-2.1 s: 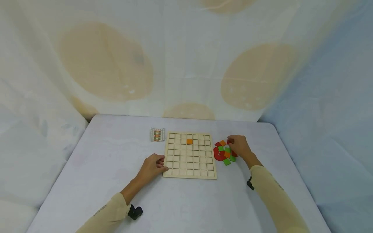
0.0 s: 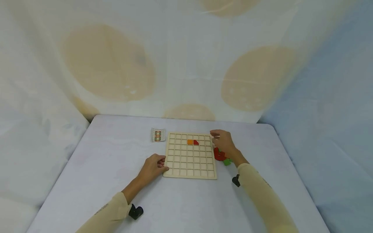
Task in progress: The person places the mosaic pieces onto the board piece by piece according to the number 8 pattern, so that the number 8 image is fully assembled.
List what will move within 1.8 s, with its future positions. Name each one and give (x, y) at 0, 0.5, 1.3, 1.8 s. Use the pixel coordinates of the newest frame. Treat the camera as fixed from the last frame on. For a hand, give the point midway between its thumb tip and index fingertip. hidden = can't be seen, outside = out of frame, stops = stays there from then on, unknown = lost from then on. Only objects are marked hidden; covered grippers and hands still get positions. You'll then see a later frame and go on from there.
green square tile: hidden (227, 151) (229, 148) (219, 146)
right hand: (211, 136) (228, 144) (227, 147) (219, 144)

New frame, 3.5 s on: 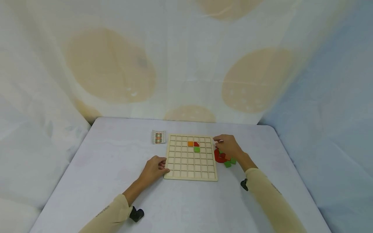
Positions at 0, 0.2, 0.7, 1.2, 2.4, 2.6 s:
red quarter-circle tile: hidden (234, 157) (235, 155) (237, 154) (232, 151) (220, 150)
right hand: (214, 142) (225, 146) (234, 156) (234, 156) (227, 152) (216, 151)

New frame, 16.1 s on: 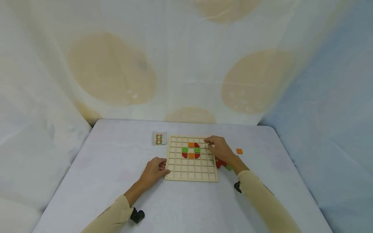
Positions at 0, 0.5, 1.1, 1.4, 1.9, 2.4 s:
red quarter-circle tile: hidden (217, 152) (219, 151) (221, 149) (222, 149) (207, 144)
right hand: (206, 144) (217, 151) (217, 149) (219, 150) (220, 150) (205, 144)

